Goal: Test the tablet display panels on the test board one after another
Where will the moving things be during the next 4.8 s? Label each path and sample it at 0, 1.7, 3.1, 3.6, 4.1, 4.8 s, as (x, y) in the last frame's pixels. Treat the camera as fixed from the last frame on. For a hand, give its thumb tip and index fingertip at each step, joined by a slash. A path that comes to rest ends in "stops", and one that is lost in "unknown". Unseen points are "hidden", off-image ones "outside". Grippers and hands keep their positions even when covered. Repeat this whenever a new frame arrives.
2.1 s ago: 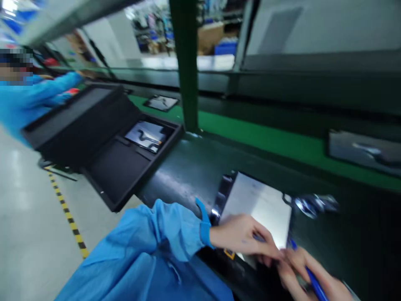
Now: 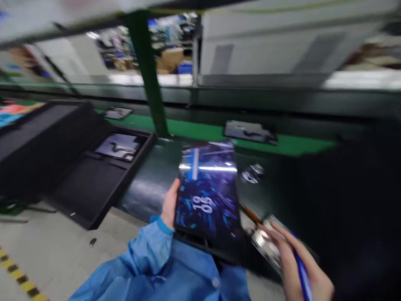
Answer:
tablet display panel: (208, 194) (229, 222) hidden (233, 236) (242, 237) (242, 241)
blue pen: hidden (352, 255) hidden hidden outside (336, 221)
left hand: (183, 177)/(200, 182) (196, 208)/(202, 209) unknown

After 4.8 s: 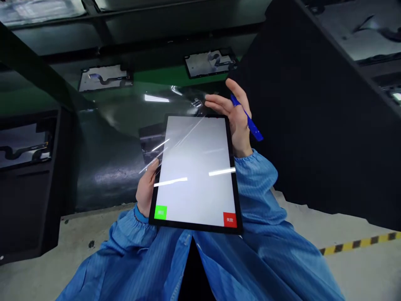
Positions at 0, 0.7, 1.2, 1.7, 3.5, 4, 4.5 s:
tablet display panel: (196, 172) (201, 169) (198, 169) hidden hidden (154, 156) hidden
blue pen: (247, 118) (239, 119) (237, 117) (227, 120) (244, 167) (242, 167) (247, 172)
test board with orange flex cable: (238, 161) (238, 161) (238, 161) (238, 161) (238, 161) (238, 161) (222, 151)
left hand: (160, 160)/(163, 152) (160, 164)/(156, 149) (152, 160)/(144, 154) unknown
right hand: (242, 103)/(225, 80) (226, 102)/(214, 92) (217, 101)/(211, 95) (214, 107)/(213, 95) (239, 152)/(234, 152) (238, 152)/(233, 150) (221, 149)/(216, 148)

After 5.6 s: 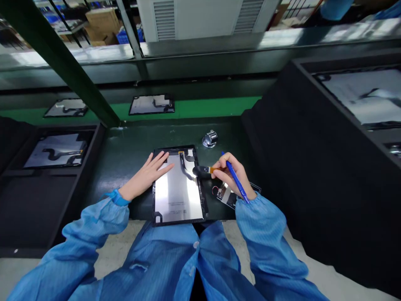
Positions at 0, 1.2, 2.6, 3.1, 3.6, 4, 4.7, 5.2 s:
tablet display panel: (179, 186) (178, 182) (178, 96) (204, 90) (226, 86) (221, 85) (221, 96) (204, 105)
tablet display panel: (185, 186) (185, 186) (185, 186) (185, 186) (185, 186) (185, 186) (185, 186) (175, 186)
blue pen: (236, 180) (222, 184) (245, 145) (236, 149) (230, 149) (229, 145) (232, 146) (216, 178)
test board with orange flex cable: (233, 193) (241, 189) (229, 190) (229, 190) (229, 190) (229, 190) (229, 190) (235, 193)
left hand: (154, 170)/(173, 164) (197, 177)/(193, 181) (168, 94)/(169, 94) unknown
right hand: (211, 171)/(223, 169) (200, 175)/(212, 175) (240, 132)/(235, 125) (232, 136)/(225, 134) (228, 137)/(221, 136) (227, 137)/(220, 136) (231, 136)/(221, 132) (204, 178)/(201, 166)

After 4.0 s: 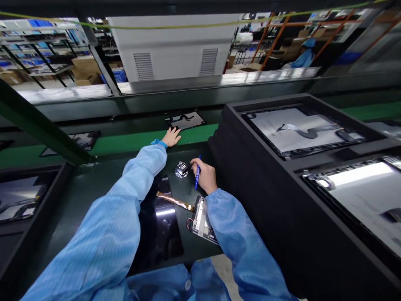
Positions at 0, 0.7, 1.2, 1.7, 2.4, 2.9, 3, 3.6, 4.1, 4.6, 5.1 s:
tablet display panel: (185, 120) (184, 130) (163, 143) stops
tablet display panel: (160, 224) (160, 224) (147, 225) (129, 222) (158, 218) stops
blue pen: (198, 172) (201, 173) (188, 210) (204, 218) (197, 226) (193, 228) (193, 228) (192, 231) stops
test board with orange flex cable: (204, 220) (204, 220) (208, 224) (192, 232) (201, 229) (206, 225) (206, 225) (212, 219) (215, 219) (217, 217) (220, 217)
left hand: (181, 140)/(181, 132) (171, 144)/(173, 136) (151, 273)/(159, 241) (131, 265)/(134, 244) (155, 202)/(160, 201) (163, 189)/(163, 196) (165, 194)/(161, 208) (167, 213)/(165, 218) (167, 214)/(168, 218) (166, 215)/(166, 220) (168, 218)/(168, 223)
right hand: (194, 165)/(189, 165) (198, 164)/(190, 160) (177, 211)/(172, 198) (183, 207)/(183, 206) (177, 209)/(178, 211) (171, 210)/(174, 209) (171, 209)/(173, 209) (170, 215)/(171, 222) (169, 218)/(172, 227) (170, 219)/(173, 229) (167, 220)/(169, 227)

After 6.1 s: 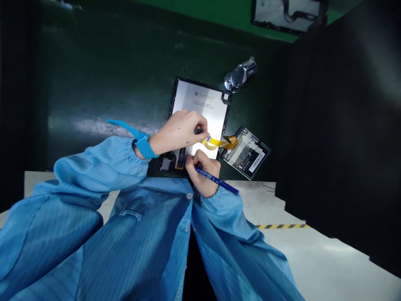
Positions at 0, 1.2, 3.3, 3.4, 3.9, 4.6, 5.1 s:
tablet display panel: (197, 127) (197, 79) (210, 161) (214, 164) (223, 168) (237, 173) (229, 187)
blue pen: (216, 180) (252, 198) (328, 147) (383, 248) hidden hidden outside
left hand: (206, 133)/(204, 137) (172, 117)/(171, 116) (169, 162)/(173, 163) (171, 164)/(178, 167) unknown
right hand: (188, 155)/(198, 169) (226, 155)/(224, 131) (316, 103)/(300, 129) (302, 190)/(308, 206) (321, 285)/outside unknown

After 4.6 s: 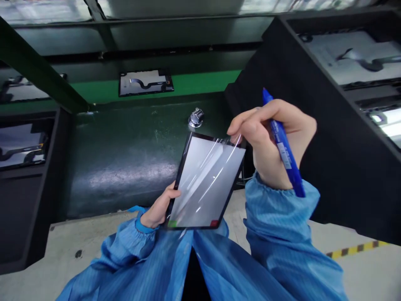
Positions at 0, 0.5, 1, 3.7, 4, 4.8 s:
tablet display panel: (206, 182) (199, 192) (200, 180) (171, 165) stops
blue pen: (283, 146) (246, 132) (229, 128) (243, 170) stops
left hand: (182, 191)/(186, 184) (167, 178)/(170, 176) (161, 164)/(162, 160) (147, 168)/(149, 166) (147, 168)/(145, 167) (143, 170)/(141, 166)
right hand: (229, 130)/(237, 136) (229, 124)/(223, 108) (212, 115)/(207, 110) (234, 156)/(230, 154) stops

